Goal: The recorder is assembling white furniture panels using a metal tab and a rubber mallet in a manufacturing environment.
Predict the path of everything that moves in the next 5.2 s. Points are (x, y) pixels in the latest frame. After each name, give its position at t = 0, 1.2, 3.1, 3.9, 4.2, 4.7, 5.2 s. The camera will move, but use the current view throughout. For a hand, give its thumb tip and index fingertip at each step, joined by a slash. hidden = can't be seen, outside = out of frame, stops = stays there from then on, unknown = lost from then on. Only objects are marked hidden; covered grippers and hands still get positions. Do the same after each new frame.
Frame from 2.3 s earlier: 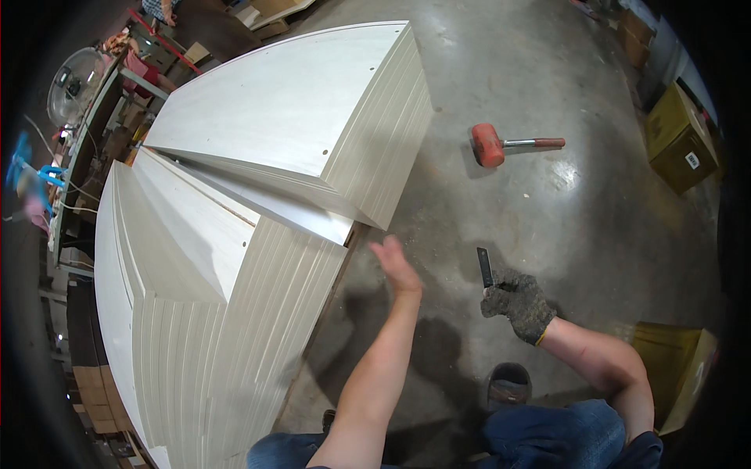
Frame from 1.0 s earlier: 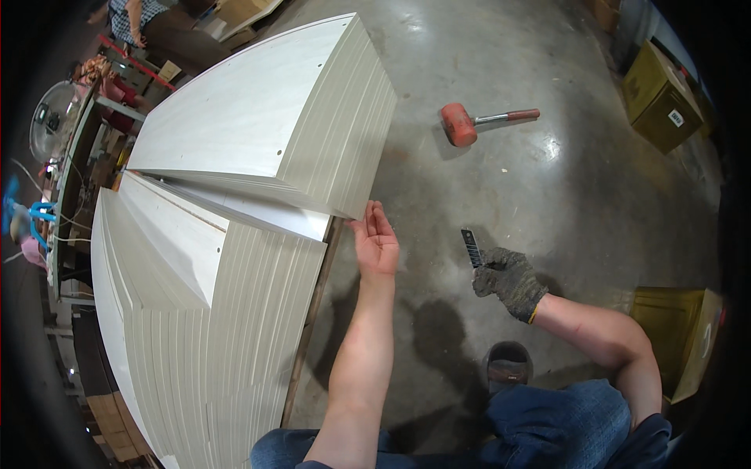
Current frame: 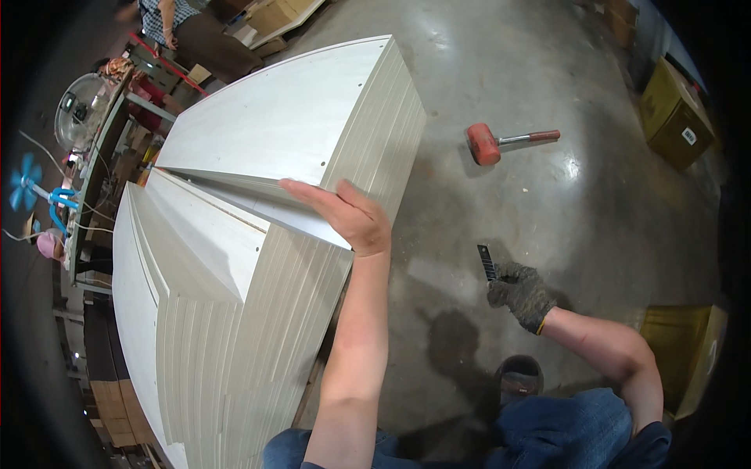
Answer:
red rubber mallet: (498, 142) (498, 145) outside (187, 103) (183, 147) (188, 163) (186, 161)
thin dark metal tab: (487, 264) (507, 156) hidden hidden (197, 133) (193, 140) (188, 141)
left hand: (346, 182)/(295, 183) (367, 122)/(338, 80) (322, 93)/(329, 128) (241, 105)/(243, 122) (209, 135)/(205, 147) (222, 131)/(225, 137) (219, 132)/(222, 134)
right hand: (493, 286)/(493, 284) (518, 165)/(510, 159) outside (200, 80)/(205, 87) (195, 119)/(198, 123) (193, 130)/(194, 132) (188, 131)/(189, 132)

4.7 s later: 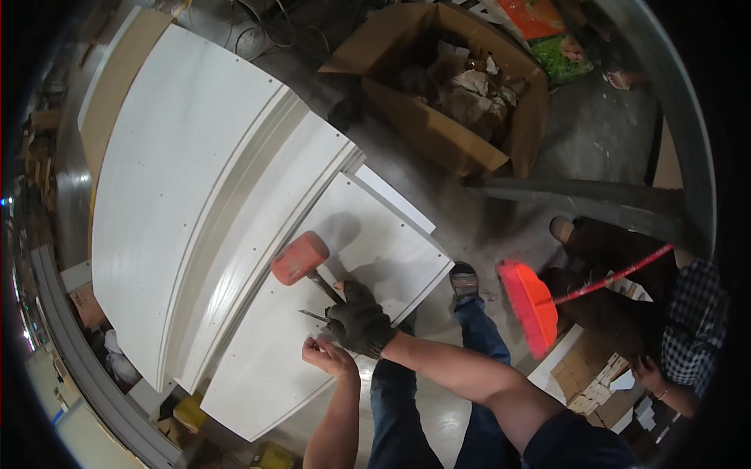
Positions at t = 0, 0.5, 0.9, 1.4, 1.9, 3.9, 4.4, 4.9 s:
red rubber mallet: (310, 270) (310, 272) (310, 279) (310, 279) (310, 279) (488, 363) (444, 318) (387, 309)
thin dark metal tab: (315, 317) (335, 294) (356, 294) stops
left hand: (320, 338)/(311, 337) (328, 332)/(317, 336) (329, 336)/(317, 340) (327, 339)/(315, 342) (329, 340)/(317, 341) (449, 400)/(439, 383) (442, 264)/(436, 242) (435, 267)/(425, 245)
right hand: (337, 322)/(339, 316) (354, 304)/(359, 298) (461, 228)/(464, 226) (430, 230)/(425, 235) (437, 235)/(430, 239) (474, 363)/(467, 355) (451, 318)/(446, 322) (433, 316)/(430, 312)

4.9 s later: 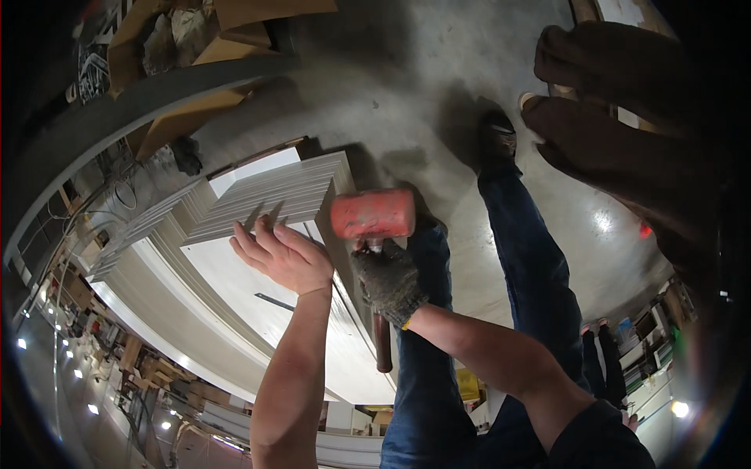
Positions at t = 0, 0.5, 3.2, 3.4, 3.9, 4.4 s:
red rubber mallet: (374, 234) (382, 243) (394, 217) (401, 174) (401, 156) (422, 248)
right hand: (362, 250)/(359, 244) (363, 260)/(362, 258) (374, 224)/(376, 223) (387, 193)/(389, 187) (382, 148)/(386, 148) (397, 241)/(379, 232)

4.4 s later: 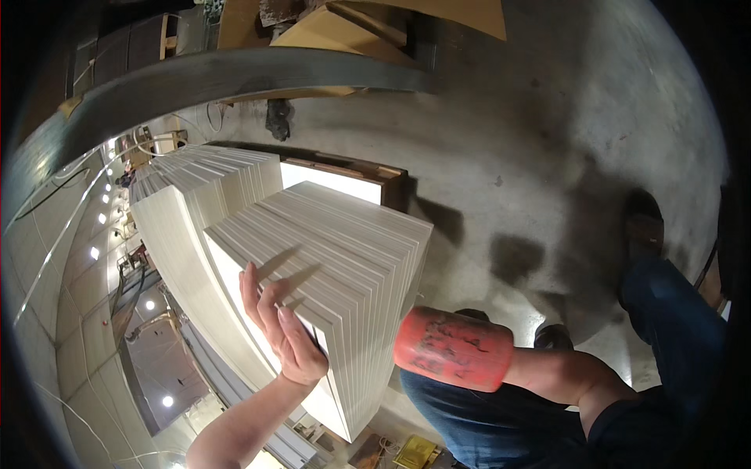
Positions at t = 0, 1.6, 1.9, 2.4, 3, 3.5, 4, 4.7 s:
red rubber mallet: (453, 348) (400, 358) (404, 347) (394, 340) (306, 233) (308, 228) (327, 245) (345, 225)
left hand: (279, 314)/(280, 280) (278, 308)/(283, 277) (277, 308)/(280, 278) (276, 305)/(279, 275) (279, 305)/(249, 271) stops
right hand: (419, 362)/(406, 347) (401, 357)/(402, 342) (405, 349)/(408, 331) (401, 345)/(408, 329) (362, 266)/(339, 243) (381, 269)/(359, 240) (399, 263)/(375, 240) (404, 247)/(379, 230)

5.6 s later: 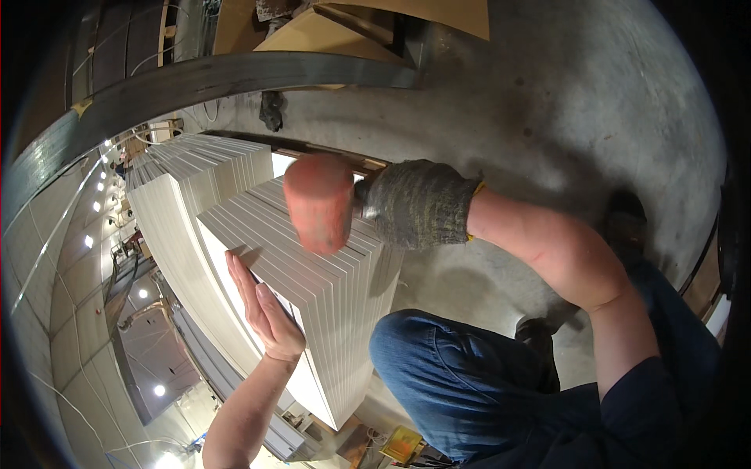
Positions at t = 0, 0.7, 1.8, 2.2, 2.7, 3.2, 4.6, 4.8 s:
red rubber mallet: (327, 203) (346, 190) (345, 201) (341, 204) (347, 185) (354, 212) (369, 199) (371, 184)
right hand: (384, 229)/(361, 213) (393, 218)/(382, 203) (405, 223)/(394, 213) (395, 232)/(375, 216) (402, 215)/(390, 203) (411, 220)/(403, 211) (421, 211)/(404, 201) (416, 210)/(397, 200)

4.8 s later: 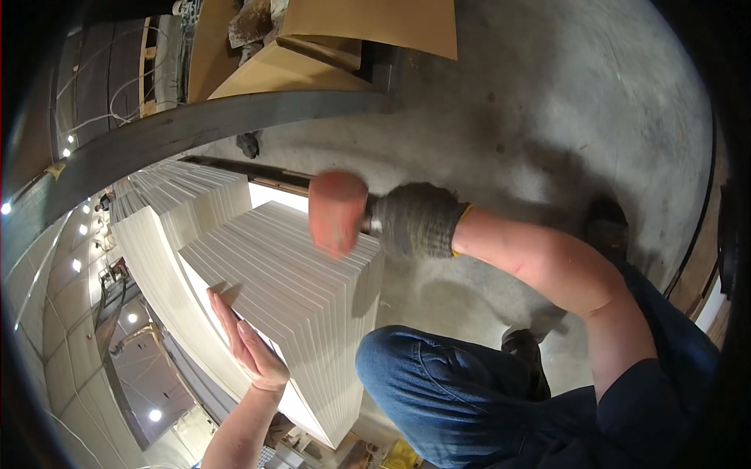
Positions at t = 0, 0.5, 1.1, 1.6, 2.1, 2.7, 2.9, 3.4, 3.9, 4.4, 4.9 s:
red rubber mallet: (344, 213) (343, 213) (338, 225) (351, 218) (359, 185) (365, 187) (361, 215) (363, 205) (371, 194) (373, 208) (468, 268)
right hand: (389, 238)/(370, 228) (391, 233)/(369, 222) (384, 239)/(370, 228) (393, 228)/(377, 218) (397, 219)/(384, 207) (406, 218)/(385, 204) (408, 229)/(383, 219) (402, 225)/(390, 217) (407, 211)/(402, 207) (410, 226)/(401, 216) (430, 286)/(434, 284)

